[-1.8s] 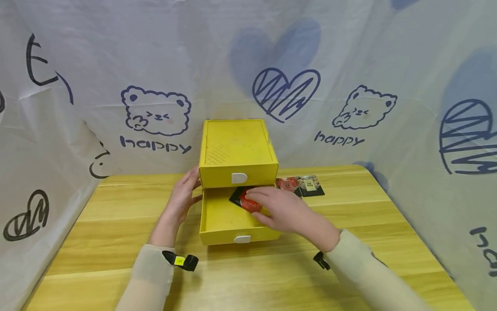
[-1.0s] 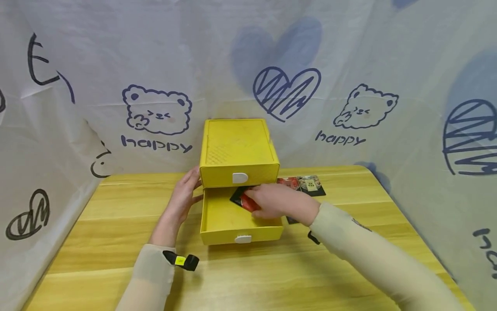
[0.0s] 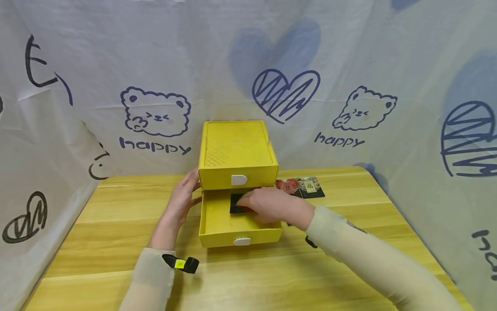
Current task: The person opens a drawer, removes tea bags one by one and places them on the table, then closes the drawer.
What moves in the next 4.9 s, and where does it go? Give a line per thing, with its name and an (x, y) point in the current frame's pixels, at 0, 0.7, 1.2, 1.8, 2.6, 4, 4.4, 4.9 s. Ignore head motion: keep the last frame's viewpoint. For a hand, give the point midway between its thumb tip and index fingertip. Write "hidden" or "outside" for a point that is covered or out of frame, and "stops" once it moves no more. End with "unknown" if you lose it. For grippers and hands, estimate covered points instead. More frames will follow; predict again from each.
red and black tea bag: (241, 205) (241, 210) (243, 210) (250, 207) (274, 198) (322, 200) (325, 201) (324, 205)
right hand: (244, 207) (242, 206) (245, 206) (254, 203) (279, 196) (324, 201) (326, 202) (325, 205)

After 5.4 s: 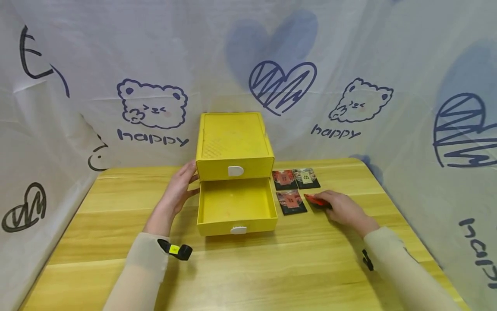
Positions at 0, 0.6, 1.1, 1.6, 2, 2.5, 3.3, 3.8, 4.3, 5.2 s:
right hand: (316, 199) (311, 202) (306, 200) (306, 200) (311, 192) (308, 185) (269, 209) (248, 224) (238, 228) (232, 226)

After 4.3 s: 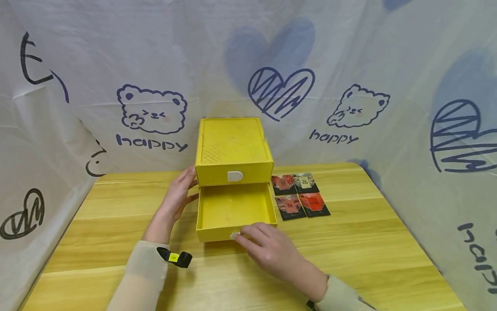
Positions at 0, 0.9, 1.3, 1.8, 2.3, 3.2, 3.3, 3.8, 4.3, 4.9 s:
yellow drawer with white handle: (236, 215) (236, 215) (236, 214) (236, 211) (236, 205) (234, 198) (234, 197) stops
right hand: (237, 233) (231, 232) (231, 230) (231, 226) (232, 221) (232, 211) (232, 209) (231, 206) (230, 202) (231, 196)

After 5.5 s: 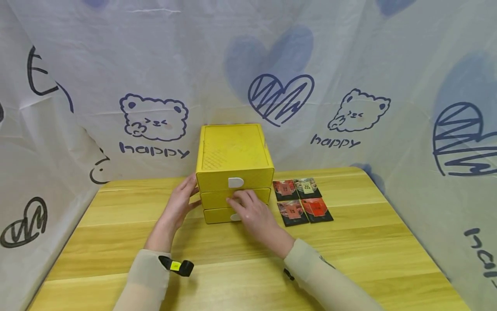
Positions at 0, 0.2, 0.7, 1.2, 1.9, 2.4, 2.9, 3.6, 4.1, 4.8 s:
yellow drawer with white handle: (235, 216) (235, 216) (235, 216) (235, 216) (234, 215) (234, 215) (234, 216) (235, 218) (236, 223) (237, 232)
right hand: (234, 200) (234, 201) (234, 206) (232, 211) (230, 217) (234, 216) (233, 217) (234, 223) (235, 231) (236, 246)

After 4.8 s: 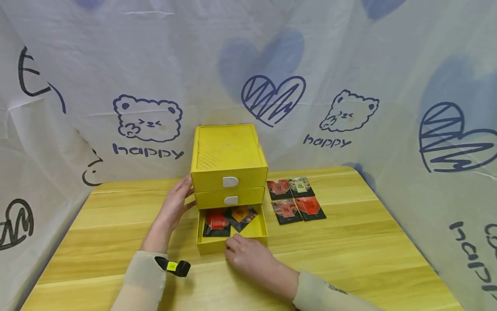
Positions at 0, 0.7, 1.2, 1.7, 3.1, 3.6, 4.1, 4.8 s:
orange and black tea bag: (241, 217) (241, 217) (241, 217) (241, 217) (240, 225) (237, 227) (232, 226) (231, 224)
right hand: (231, 245) (230, 258) (229, 262) (228, 265) (238, 220) (240, 227) (239, 232) (240, 232)

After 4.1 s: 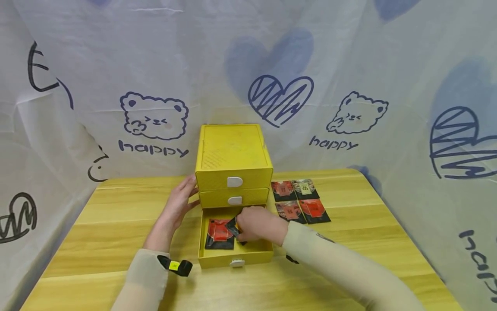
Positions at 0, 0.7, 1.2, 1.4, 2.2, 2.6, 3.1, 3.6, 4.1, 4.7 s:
orange and black tea bag: (237, 228) (236, 226) (235, 224) (235, 223) (240, 225) (243, 226) (246, 225) (250, 221) (262, 222) (285, 222)
right hand: (242, 232) (243, 233) (245, 231) (246, 228) (242, 221) (243, 221) (246, 220) (252, 220) (264, 221) (287, 221)

